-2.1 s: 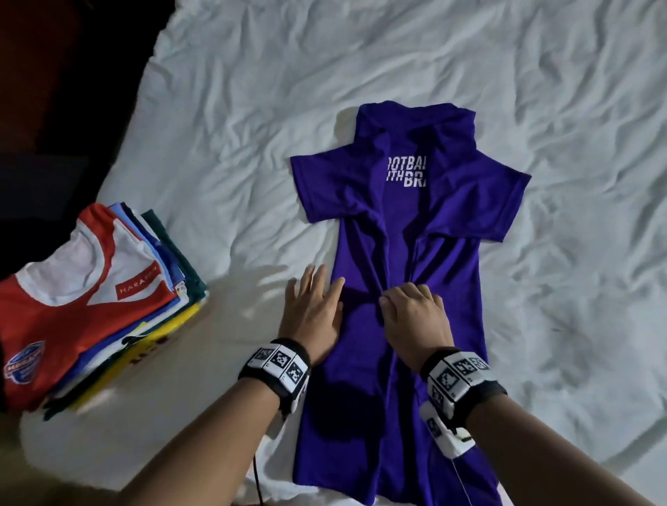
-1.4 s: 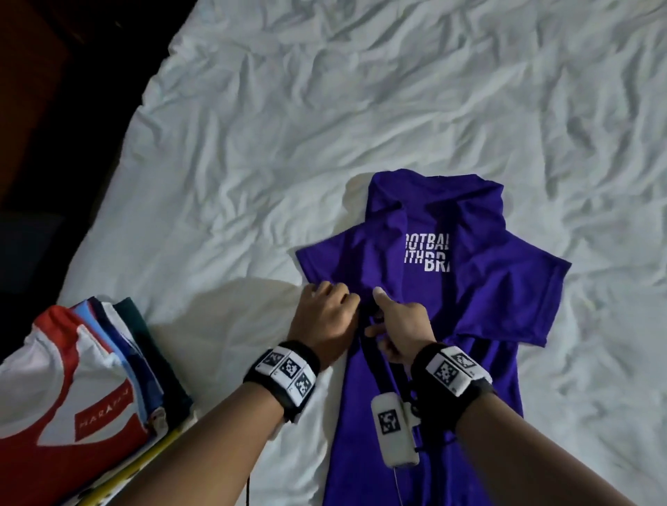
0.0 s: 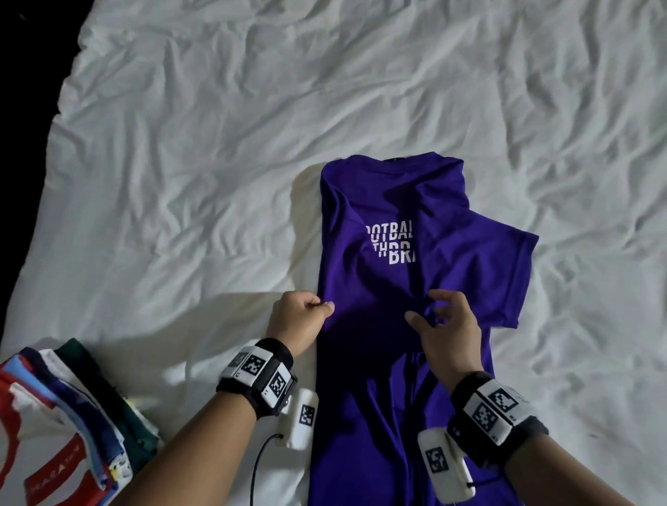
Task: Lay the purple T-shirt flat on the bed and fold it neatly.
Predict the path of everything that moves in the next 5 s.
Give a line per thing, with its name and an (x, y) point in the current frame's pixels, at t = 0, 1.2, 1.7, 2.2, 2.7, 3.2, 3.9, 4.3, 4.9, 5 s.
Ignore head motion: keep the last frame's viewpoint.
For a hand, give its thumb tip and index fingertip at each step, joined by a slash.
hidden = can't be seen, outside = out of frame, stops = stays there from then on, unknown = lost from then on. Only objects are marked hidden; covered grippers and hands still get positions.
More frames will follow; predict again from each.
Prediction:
purple T-shirt: (391, 323) (385, 310) (390, 314) (393, 317) (393, 315) (391, 328) (391, 328) (391, 328) (398, 320) (397, 321)
left hand: (336, 299)/(316, 319) (490, 342)/(478, 324) (452, 316)/(457, 306) (362, 347)/(371, 344) (398, 345)/(385, 319) (373, 286)/(343, 251) (362, 383)/(332, 340) outside outside outside
right hand: (410, 311)/(431, 294) (507, 246)/(516, 217) (508, 233)/(517, 252) (474, 323)/(473, 344) (486, 329)/(488, 345) (435, 284)/(457, 252) (449, 391)/(458, 346) outside outside outside

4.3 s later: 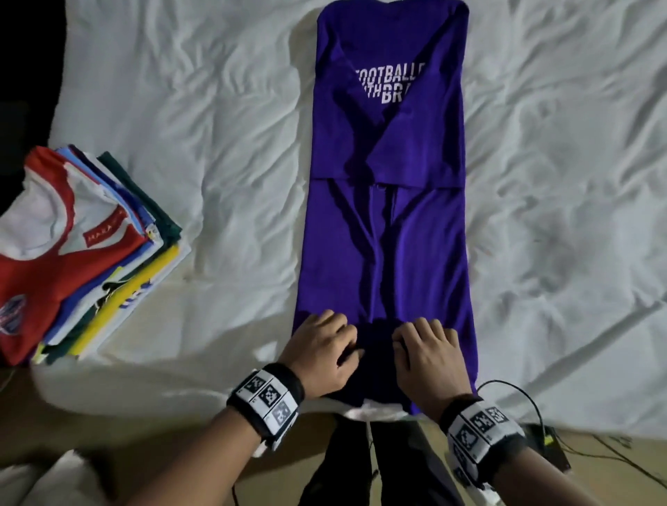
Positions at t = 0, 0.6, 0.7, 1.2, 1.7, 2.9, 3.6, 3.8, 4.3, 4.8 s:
purple T-shirt: (386, 198) (389, 184) (388, 183) (387, 165) (385, 158) (388, 145) (388, 134) (388, 134) (387, 152) (382, 207)
left hand: (361, 354)/(348, 346) (331, 402)/(341, 376) (331, 387)/(342, 371) (319, 209)/(320, 210) (316, 152)/(317, 151) (339, 150)/(306, 111) (349, 222)/(332, 189) (353, 250)/(342, 205) (332, 270)/(342, 232) (326, 285)/(325, 282)
right hand: (398, 348)/(399, 343) (414, 383)/(404, 364) (417, 377)/(407, 364) (433, 217)/(443, 219) (444, 163)/(447, 151) (444, 142)/(474, 119) (408, 218)/(417, 190) (402, 247)/(416, 203) (438, 281)/(423, 252) (451, 314)/(439, 296)

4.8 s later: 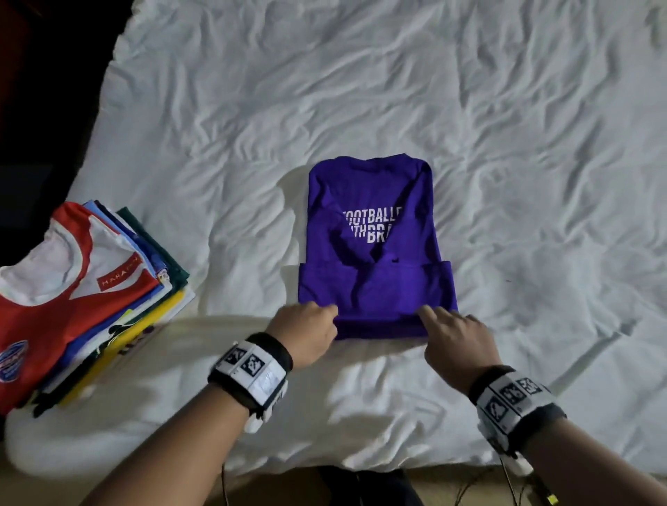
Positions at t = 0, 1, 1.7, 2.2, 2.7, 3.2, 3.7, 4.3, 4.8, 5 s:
purple T-shirt: (373, 250) (374, 219) (371, 210) (371, 210) (368, 195) (384, 185) (367, 132) (280, 220) (284, 237) (283, 235)
left hand: (326, 320)/(324, 318) (320, 164)/(310, 172) (361, 212)/(351, 187) (328, 207)/(312, 189) (453, 197)/(413, 203) (436, 189)/(425, 185) (372, 123)/(366, 125) (230, 204)/(223, 221) (221, 215)/(213, 233) (215, 210)/(214, 222)
right hand: (439, 342)/(428, 328) (426, 165)/(425, 166) (371, 207)/(376, 184) (420, 216)/(445, 196) (415, 234)/(428, 235) (436, 225)/(449, 204) (363, 176)/(378, 129) (320, 211)/(347, 210) (323, 195)/(340, 193) (321, 182)/(325, 185)

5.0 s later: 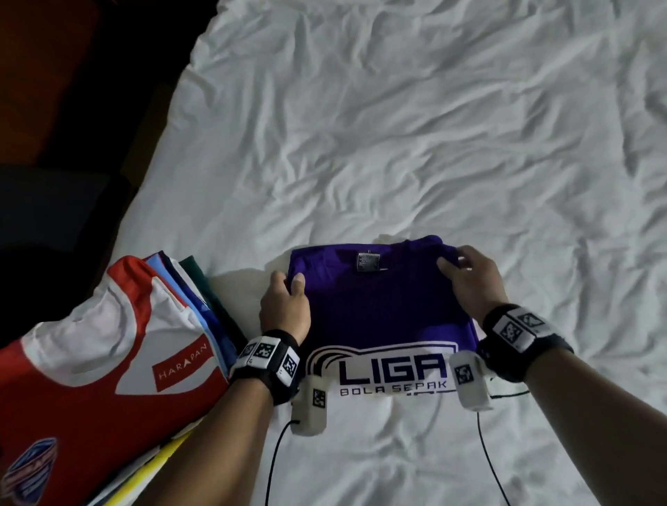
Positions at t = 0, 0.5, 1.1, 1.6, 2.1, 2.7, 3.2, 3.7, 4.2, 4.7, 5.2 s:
purple T-shirt: (379, 318) (374, 319) (380, 326) (227, 397) (49, 391) (57, 397) (91, 383) (84, 383) (102, 378) (106, 373) (92, 381)
left hand: (298, 274)/(292, 286) (337, 326)/(313, 292) (329, 334)/(337, 312) (110, 432)/(96, 373) outside (34, 442)/outside (16, 461)/(18, 472) outside/(3, 458) outside outside (12, 430)/outside
right hand: (440, 258)/(443, 262) (417, 327)/(427, 288) (430, 329)/(430, 285) (308, 358)/(295, 266) (84, 364)/(83, 270) (97, 378)/(114, 316) (178, 362)/(209, 353) (174, 340)/(184, 333) (123, 286)/(166, 273) (154, 259)/(176, 256) (134, 353)/(145, 294)

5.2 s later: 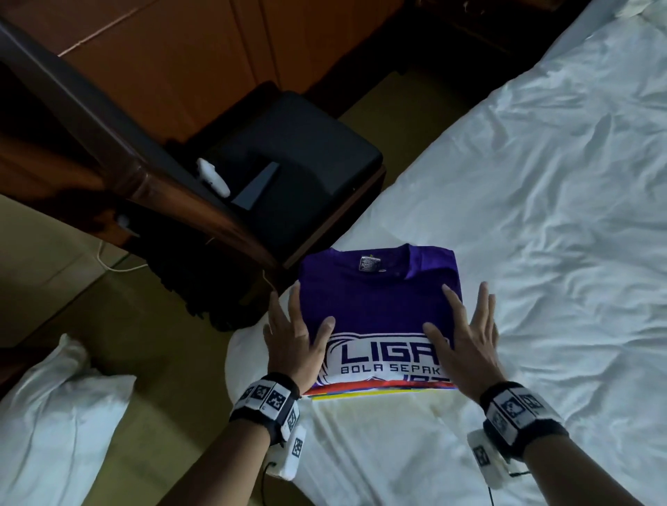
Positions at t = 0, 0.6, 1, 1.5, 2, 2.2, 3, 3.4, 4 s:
purple T-shirt: (379, 317) (380, 321) (381, 317) (378, 315) (389, 333) (386, 396) hidden hidden hidden
stack of folded colorful shirts: (380, 390) (388, 387) (380, 384) (375, 382) (401, 453) outside hidden hidden hidden
left hand: (331, 318)/(297, 284) (347, 339)/(331, 298) (347, 332)/(338, 300) (345, 330)/(338, 299) (345, 362)/(337, 313) (330, 457)/(306, 375) unknown
right hand: (428, 322)/(447, 286) (422, 332)/(425, 296) (414, 326)/(424, 296) (411, 326)/(419, 301) (439, 352)/(447, 316) (459, 424)/(466, 364) unknown

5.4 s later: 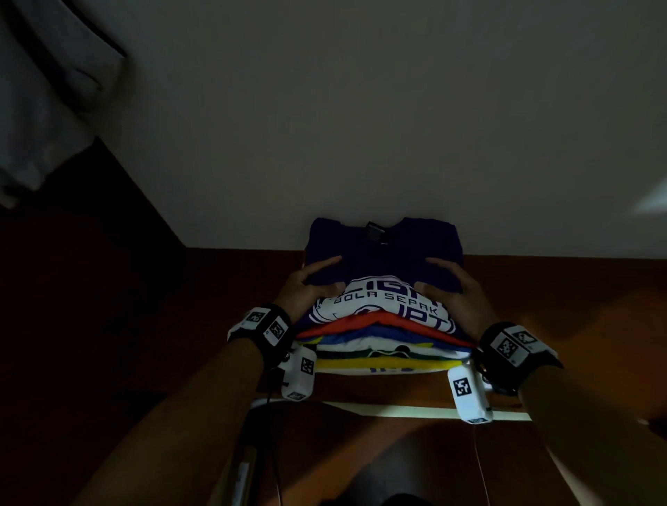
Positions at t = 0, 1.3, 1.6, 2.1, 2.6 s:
left hand: (345, 286)/(341, 257) (356, 256)/(339, 222) (342, 269)/(323, 237) (341, 298)/(326, 266) (349, 307)/(337, 276)
right hand: (417, 284)/(426, 259) (409, 260)/(420, 234) (415, 281)/(426, 255) (411, 298)/(418, 275) (405, 318)/(407, 290)

